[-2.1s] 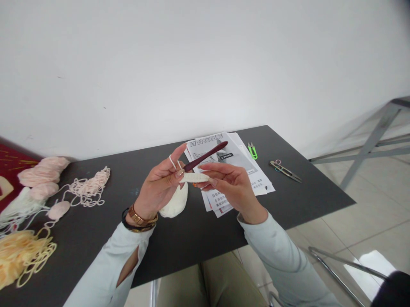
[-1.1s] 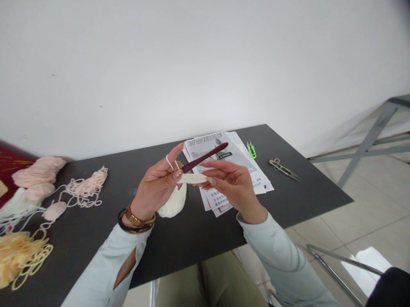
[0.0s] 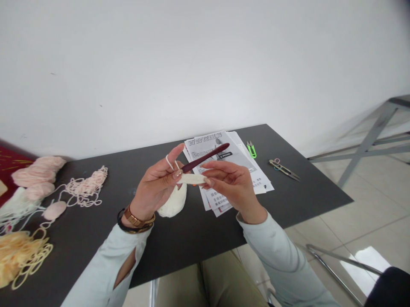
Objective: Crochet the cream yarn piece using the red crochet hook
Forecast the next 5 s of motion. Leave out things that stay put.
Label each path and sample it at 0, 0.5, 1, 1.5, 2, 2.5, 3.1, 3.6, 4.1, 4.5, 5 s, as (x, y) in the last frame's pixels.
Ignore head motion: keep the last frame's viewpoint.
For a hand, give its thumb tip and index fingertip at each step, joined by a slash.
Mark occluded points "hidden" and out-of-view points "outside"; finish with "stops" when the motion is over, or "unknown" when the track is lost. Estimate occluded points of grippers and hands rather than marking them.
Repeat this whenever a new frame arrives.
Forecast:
red crochet hook: (205, 157) (206, 158) (206, 158) (207, 160) (208, 161) (209, 161) (210, 162) (211, 163) stops
left hand: (182, 173)/(180, 147) (182, 174)/(181, 148) (181, 173)/(181, 148) (183, 175)/(182, 148) (183, 176)/(183, 149) (184, 176)/(184, 149) (185, 176)/(186, 150) (188, 177)/(188, 151) (188, 176)/(190, 152) (189, 177)/(192, 154) (190, 178)/(193, 155)
right hand: (206, 182)/(205, 166) (203, 183)/(204, 167) (202, 182)/(204, 167) (202, 183)/(202, 170) (201, 183)/(203, 170) (201, 184)/(203, 173) (199, 184)/(201, 173) (199, 184)/(201, 174) (199, 185)/(201, 175) (198, 185)/(199, 173) (198, 186)/(197, 171)

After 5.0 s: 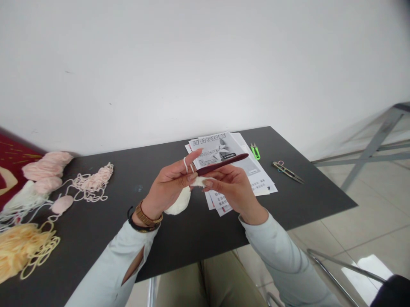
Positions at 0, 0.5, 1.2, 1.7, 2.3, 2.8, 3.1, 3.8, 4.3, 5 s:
red crochet hook: (221, 164) (222, 165) (223, 165) (223, 166) (224, 166) (228, 169) (224, 168) (223, 169) (222, 167) (232, 176)
cream crocheted piece: (199, 182) (199, 183) (198, 183) (198, 183) (205, 182) (206, 180) (205, 180) (199, 186) (197, 178) (196, 173)
left hand: (198, 176)/(201, 153) (198, 175)/(202, 154) (199, 175)/(201, 153) (199, 176)/(202, 153) (200, 176)/(202, 152) (202, 186)/(203, 151) (198, 182)/(197, 148) (192, 186)/(199, 154) (196, 182)/(201, 150) (203, 178)/(194, 145)
right hand: (205, 184)/(205, 170) (204, 183)/(204, 169) (203, 183)/(203, 168) (202, 184)/(202, 167) (202, 182)/(202, 168) (214, 169)/(212, 168) (215, 165)/(211, 166) (212, 170)/(210, 166) (216, 163)/(209, 164) (217, 175)/(218, 169)

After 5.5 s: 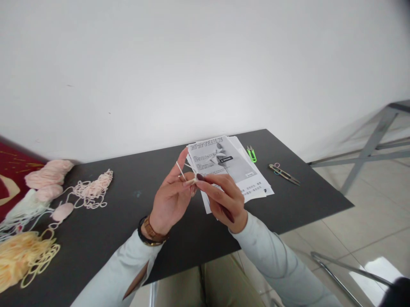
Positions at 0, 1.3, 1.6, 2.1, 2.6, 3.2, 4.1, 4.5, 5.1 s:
red crochet hook: (215, 193) (226, 174) (228, 176) (232, 178) (240, 214) (218, 222) (217, 202) (205, 209) (218, 205)
cream crocheted piece: (192, 181) (182, 202) (182, 201) (182, 200) (183, 195) (183, 184) stops
left hand: (193, 182)/(189, 151) (180, 199)/(194, 165) (179, 199)/(195, 166) (180, 199)/(194, 166) (181, 193)/(192, 162) (182, 183)/(189, 154) (184, 180)/(174, 143) (185, 180)/(176, 145) (185, 181)/(179, 148)
right hand: (209, 191)/(197, 185) (223, 176)/(214, 179) (224, 179)/(215, 181) (224, 182)/(215, 185) (212, 207)/(199, 208) (199, 211)/(193, 210) (208, 203)/(196, 196) (197, 204)/(189, 202) (204, 201)/(195, 195)

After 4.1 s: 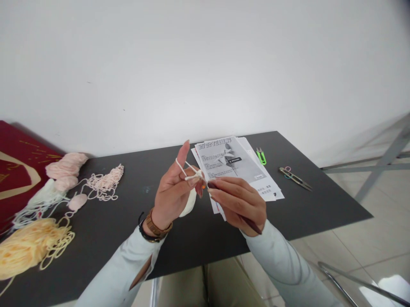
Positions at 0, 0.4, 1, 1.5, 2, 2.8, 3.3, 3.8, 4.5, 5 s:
red crochet hook: (231, 202) (217, 208) (230, 205) (245, 180) (239, 169) (226, 210) (219, 209) (234, 186) (244, 177) (226, 171)
cream crocheted piece: (197, 177) (195, 177) (195, 179) (193, 186) (192, 188) (186, 183) (187, 180) (188, 180) (194, 187) (201, 182)
left hand: (197, 178)/(188, 141) (197, 178)/(188, 143) (197, 179)/(192, 146) (196, 187)/(203, 155) (194, 191)/(205, 158) (202, 179)/(200, 164) (199, 175)/(182, 146) (202, 177)/(187, 146) (203, 188)/(198, 150) (209, 184)/(203, 154)
right hand: (220, 203)/(209, 195) (208, 203)/(201, 200) (215, 200)/(209, 194) (230, 180)/(224, 178) (230, 168)/(223, 171) (218, 208)/(204, 198) (212, 207)/(202, 200) (221, 184)/(218, 180) (236, 177)/(230, 175) (222, 168)/(217, 168)

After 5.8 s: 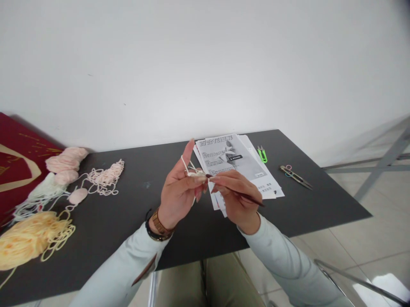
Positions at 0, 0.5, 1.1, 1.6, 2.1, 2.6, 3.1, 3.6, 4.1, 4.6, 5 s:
red crochet hook: (231, 188) (219, 198) (229, 185) (220, 200) (234, 184) (237, 181) (242, 182) (239, 176) (228, 171) (230, 171) (237, 172)
cream crocheted piece: (197, 175) (196, 173) (196, 173) (194, 178) (189, 180) (189, 185) (190, 189) (195, 192) (202, 182) (204, 177) (210, 177)
left hand: (204, 176)/(194, 142) (203, 175)/(196, 143) (204, 172)/(193, 144) (197, 184)/(202, 145) (192, 182)/(198, 145) (189, 188)/(204, 149) (190, 193)/(213, 159) (197, 197)/(214, 164) (212, 185)/(212, 154) (209, 181)/(217, 164) (211, 176)/(199, 145)
right hand: (218, 185)/(214, 179) (213, 197)/(203, 189) (216, 181)/(211, 175) (213, 199)/(201, 193) (227, 183)/(226, 179) (230, 182)/(225, 182) (234, 185)/(229, 186) (236, 173)/(233, 174) (224, 168)/(218, 168) (225, 168)/(218, 169) (228, 167)/(224, 165)

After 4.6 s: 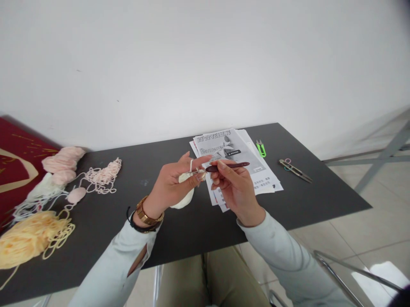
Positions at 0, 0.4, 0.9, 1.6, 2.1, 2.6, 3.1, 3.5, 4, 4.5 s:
red crochet hook: (225, 166) (232, 167) (232, 173) (230, 181) (235, 176) (234, 176) (223, 168) (222, 169) (224, 174) (220, 179)
cream crocheted piece: (199, 173) (205, 173) (203, 172) (193, 185) (184, 190) (178, 194) (194, 191) (204, 182) (198, 180) (199, 189)
left hand: (204, 176)/(211, 159) (206, 171)/(193, 140) (206, 170)/(185, 140) (194, 177)/(194, 136) (186, 180)/(198, 139) (181, 185)/(204, 147) (199, 188)/(204, 145) (207, 181)/(205, 145) (207, 181)/(213, 160) (197, 187)/(208, 169)
right hand: (220, 163)/(213, 164) (223, 162)/(219, 160) (218, 170)/(216, 164) (221, 181)/(219, 177) (228, 176)/(225, 175) (231, 178)/(226, 178) (223, 164)/(217, 166) (214, 167)/(211, 166) (204, 177)/(203, 173) (199, 184)/(199, 181)

